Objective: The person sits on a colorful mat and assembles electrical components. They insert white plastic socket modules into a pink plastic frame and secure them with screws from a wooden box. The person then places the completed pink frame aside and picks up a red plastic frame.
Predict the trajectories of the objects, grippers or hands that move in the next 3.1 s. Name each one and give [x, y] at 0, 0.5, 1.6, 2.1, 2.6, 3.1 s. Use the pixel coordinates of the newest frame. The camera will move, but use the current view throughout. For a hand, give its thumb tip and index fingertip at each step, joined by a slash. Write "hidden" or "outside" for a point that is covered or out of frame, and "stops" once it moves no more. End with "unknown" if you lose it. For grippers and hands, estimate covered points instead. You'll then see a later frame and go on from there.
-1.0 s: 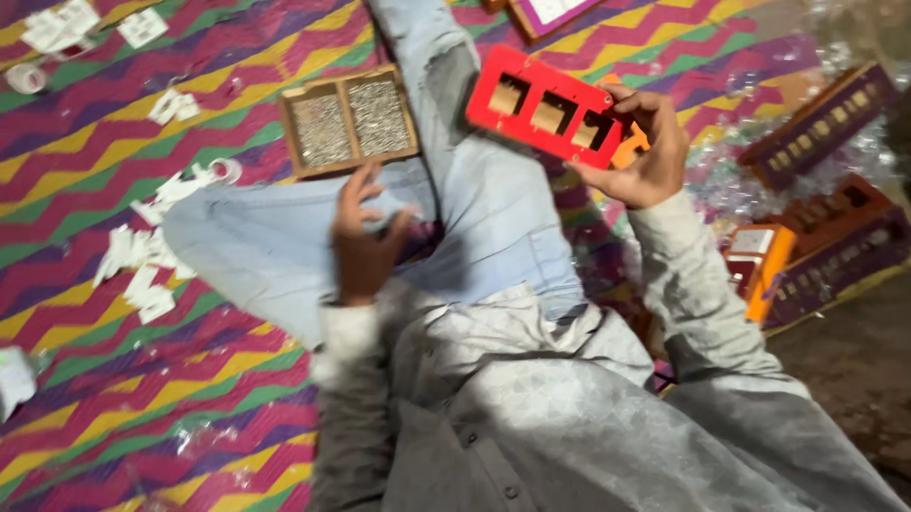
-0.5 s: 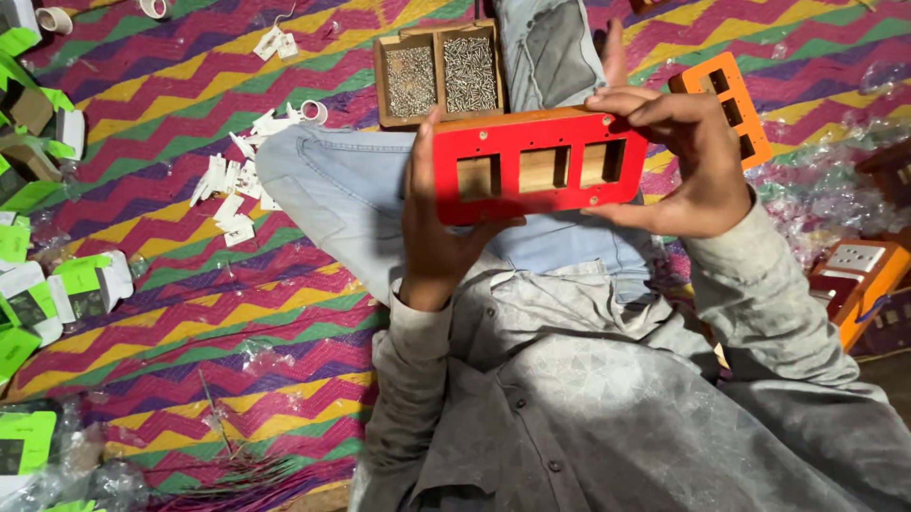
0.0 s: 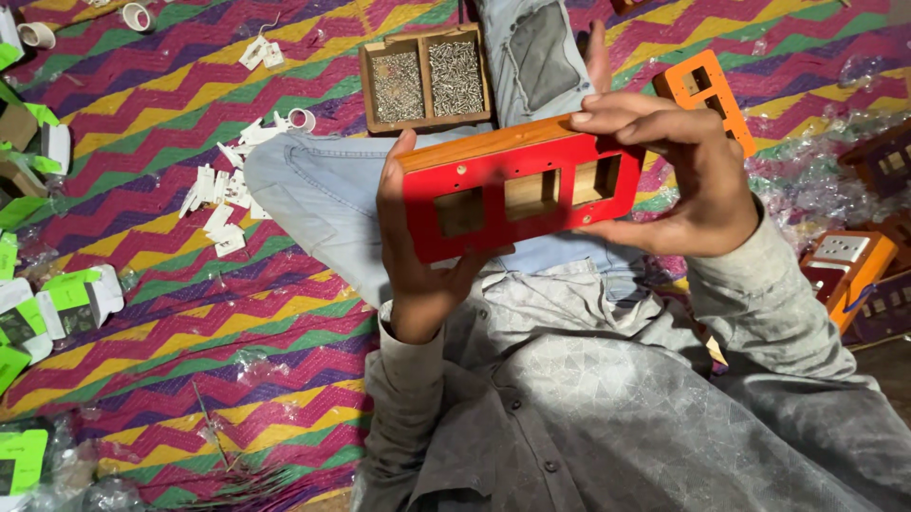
red-faced wooden switch box frame: [521, 189] [525, 189] [528, 195] [517, 192] [522, 191] [572, 187]
left hand: [521, 245]/[414, 155] [522, 247]/[401, 162] [525, 251]/[407, 152] [504, 256]/[388, 167] [514, 246]/[408, 162] [563, 230]/[505, 130]
right hand: [587, 232]/[628, 135] [588, 233]/[631, 132] [591, 236]/[617, 140] [588, 243]/[656, 102] [583, 221]/[603, 120] [610, 229]/[624, 145]

